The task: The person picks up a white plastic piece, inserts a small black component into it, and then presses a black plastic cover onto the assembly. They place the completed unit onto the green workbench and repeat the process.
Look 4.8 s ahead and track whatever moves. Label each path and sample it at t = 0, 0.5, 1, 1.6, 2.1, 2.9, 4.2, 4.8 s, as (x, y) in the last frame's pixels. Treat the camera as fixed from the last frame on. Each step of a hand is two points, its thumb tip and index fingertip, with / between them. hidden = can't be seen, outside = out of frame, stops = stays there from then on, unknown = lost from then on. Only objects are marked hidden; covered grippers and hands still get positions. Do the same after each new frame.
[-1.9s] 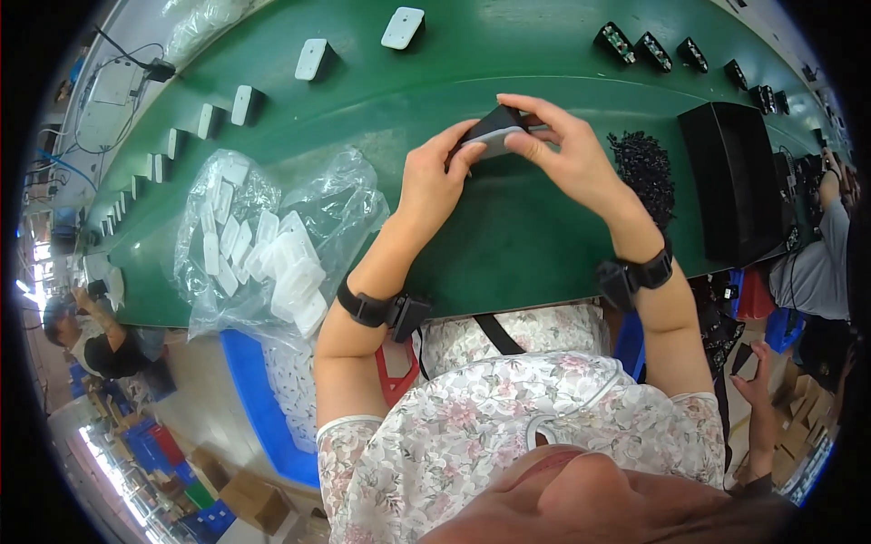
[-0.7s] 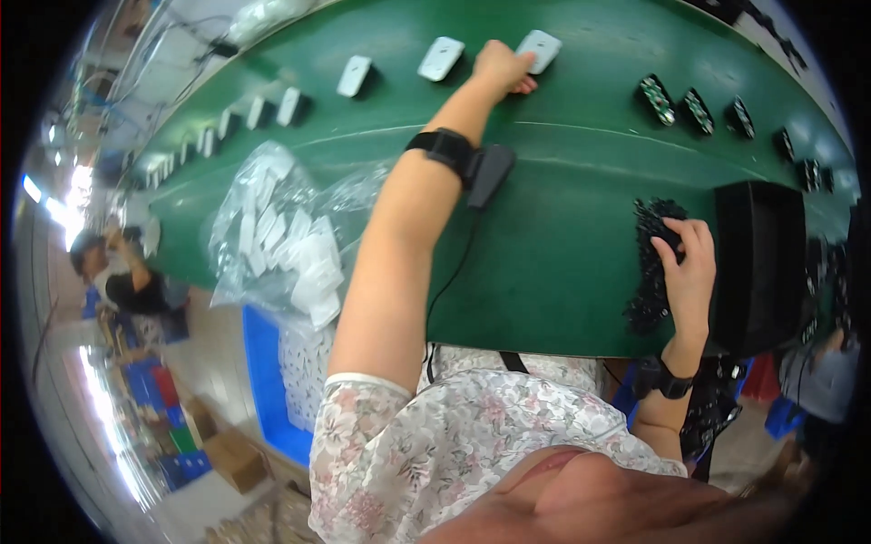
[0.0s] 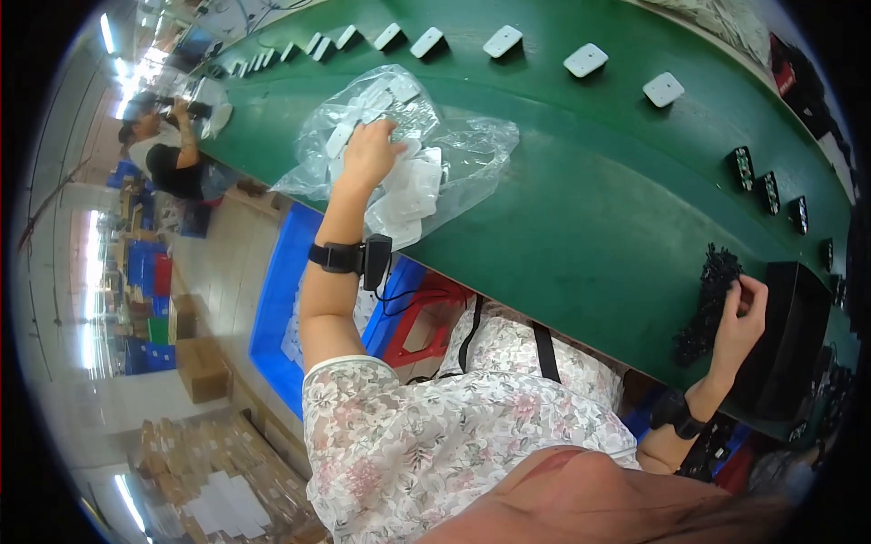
white plastic plate: hidden hidden (544, 155) (803, 327) (672, 207) (656, 187) (670, 184) (673, 185)
left hand: (405, 143)/(396, 127) (397, 106)/(386, 90) (533, 156)/(529, 125) (774, 294)/(790, 283) (621, 168)/(633, 161) (606, 191)/(615, 190) (637, 205)/(641, 201) (632, 201)/(631, 199)
right hand: (738, 281)/(741, 278) (648, 288)/(648, 284) (658, 317)/(653, 317) (666, 261)/(664, 256) (680, 213)/(684, 192) (642, 204)/(642, 202) (658, 208)/(666, 213) (645, 204)/(653, 208)

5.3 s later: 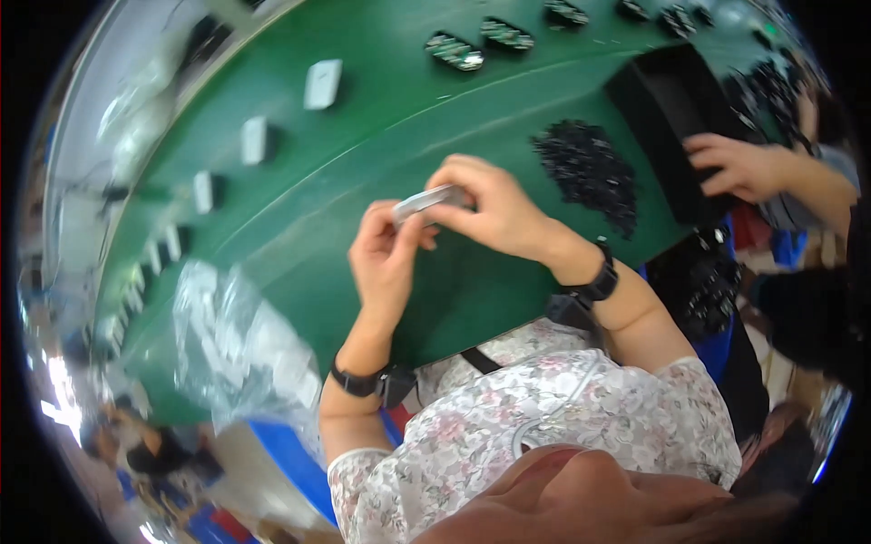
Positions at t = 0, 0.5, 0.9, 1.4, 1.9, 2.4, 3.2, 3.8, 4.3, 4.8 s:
white plastic plate: (427, 203) (436, 202) (424, 203) (387, 207) (406, 215) (406, 215) (406, 215) (416, 204) (425, 195) (376, 67)
black cover with circuit board: (455, 53) (455, 53) (455, 53) (455, 53) (458, 106) (461, 178) (419, 204) (416, 205) (417, 177) (378, 81)
small black component: hidden (419, 205) (402, 199) (384, 202) (391, 206) (391, 206) hidden hidden hidden hidden
left hand: (418, 215)/(417, 213) (383, 214)/(390, 190) (361, 191)/(370, 182) (394, 196)/(356, 176) (471, 221)/(463, 198) (389, 237)/(337, 208) (390, 228)/(388, 181) (404, 234)/(404, 194) (420, 195)/(411, 179) (367, 74)/(374, 84)
right hand: (436, 209)/(439, 191) (422, 207)/(435, 193) (419, 200)/(429, 180) (427, 123)/(441, 105) (382, 55)/(387, 35) (455, 189)/(450, 151) (449, 207)/(428, 181) (444, 199)/(418, 179) (439, 185)/(426, 144) (555, 141)/(562, 111)

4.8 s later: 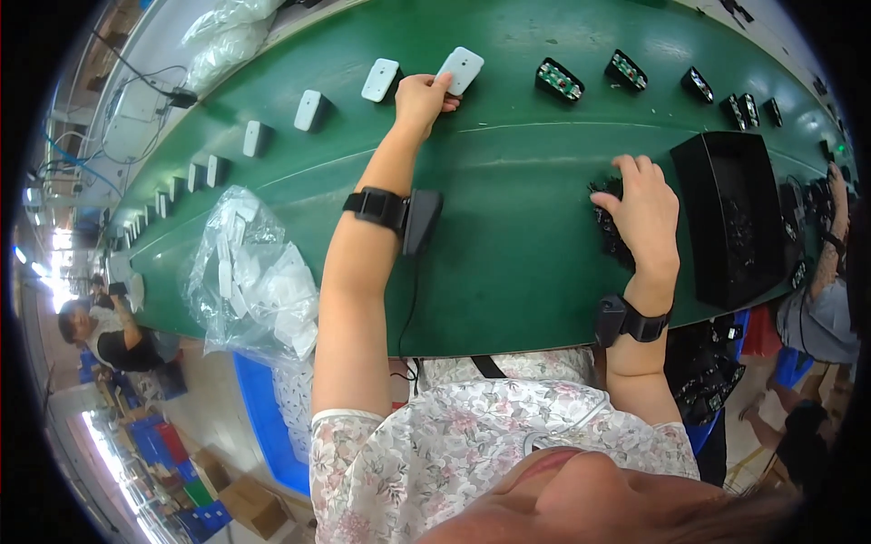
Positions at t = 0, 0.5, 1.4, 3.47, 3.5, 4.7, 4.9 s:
white plastic plate: (460, 69) (438, 79) stops
small black component: hidden hidden hidden (506, 213) (507, 212) (486, 206) (483, 205)
left hand: (450, 73)/(453, 84) (453, 83)/(427, 83) (260, 252)/(242, 246) (497, 226)/(500, 211) (498, 226)/(501, 212) (486, 227)/(481, 230) (468, 211)/(479, 203)
right hand: (605, 191)/(620, 164) (619, 181)/(629, 176) (646, 150)/(663, 159) (521, 222)/(526, 219) (522, 221)/(527, 219) (503, 231)/(518, 215) (499, 214)/(515, 201)

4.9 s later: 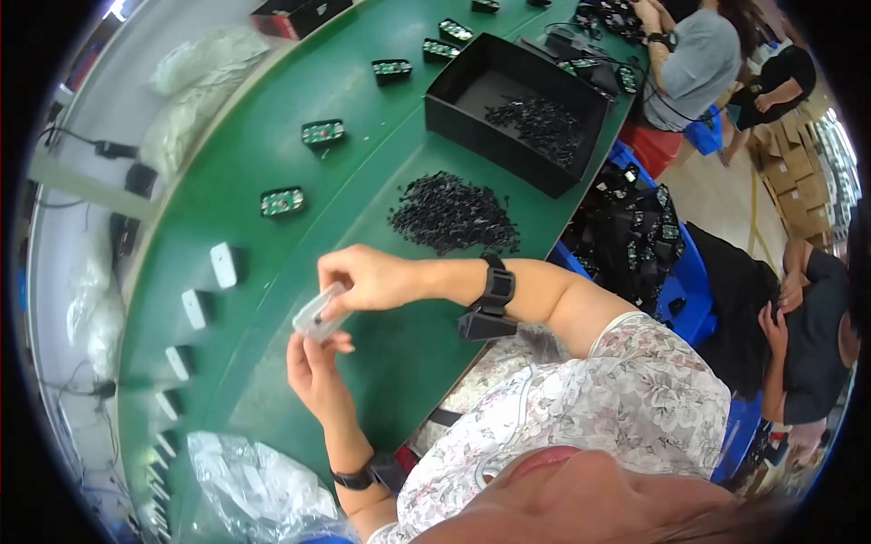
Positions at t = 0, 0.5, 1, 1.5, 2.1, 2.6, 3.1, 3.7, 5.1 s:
white plastic plate: (321, 311) (321, 311) (320, 301) (339, 293) (333, 287) (328, 282) (323, 278) (231, 220) (242, 224)
black cover with circuit board: (282, 203) (283, 198) (316, 230) (337, 258) (327, 304) (318, 278) (332, 260) (244, 222) (255, 221)
small black component: (318, 320) (326, 309) (334, 299) (341, 290) hidden hidden hidden hidden hidden
left hand: (310, 334)/(316, 320) (294, 307)/(285, 305) (344, 301)/(299, 291) (328, 316)/(303, 289) (325, 337)/(319, 302) (325, 296)/(304, 283) (315, 286)/(314, 278) (228, 227)/(235, 235) (259, 446)/(247, 451)
right hand: (330, 316)/(333, 296) (284, 211)/(279, 173) (324, 243)/(306, 213) (356, 254)/(340, 237) (352, 298)/(325, 291) (321, 268)/(307, 255) (323, 274)/(309, 242) (409, 227)/(406, 223) (360, 200)/(381, 191)

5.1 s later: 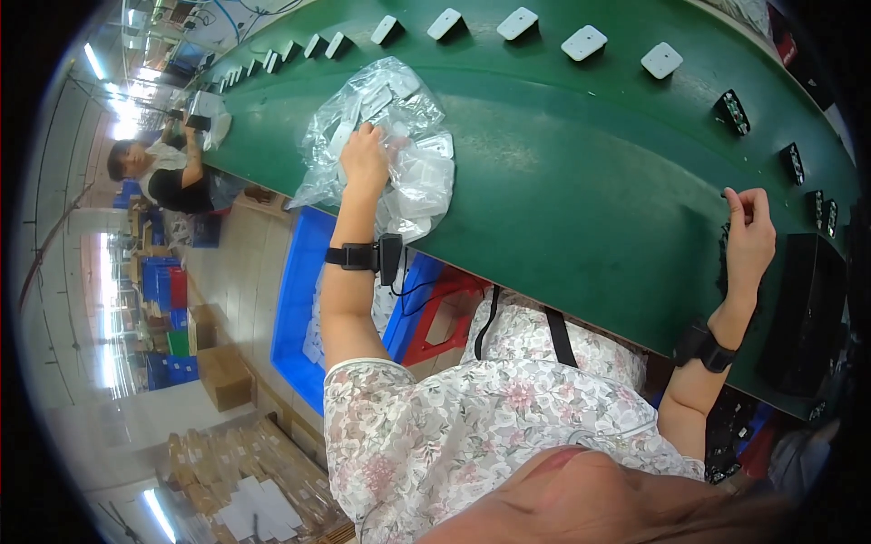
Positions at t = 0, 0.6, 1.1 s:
white plastic plate: hidden (364, 90) (648, 184)
small black component: (725, 193) (708, 189) (694, 205)
left hand: (400, 141)/(385, 130) (363, 87)/(357, 89) (632, 181)/(652, 173)
right hand: (735, 187)/(744, 204) (721, 181)/(716, 199) (697, 199)/(699, 208)

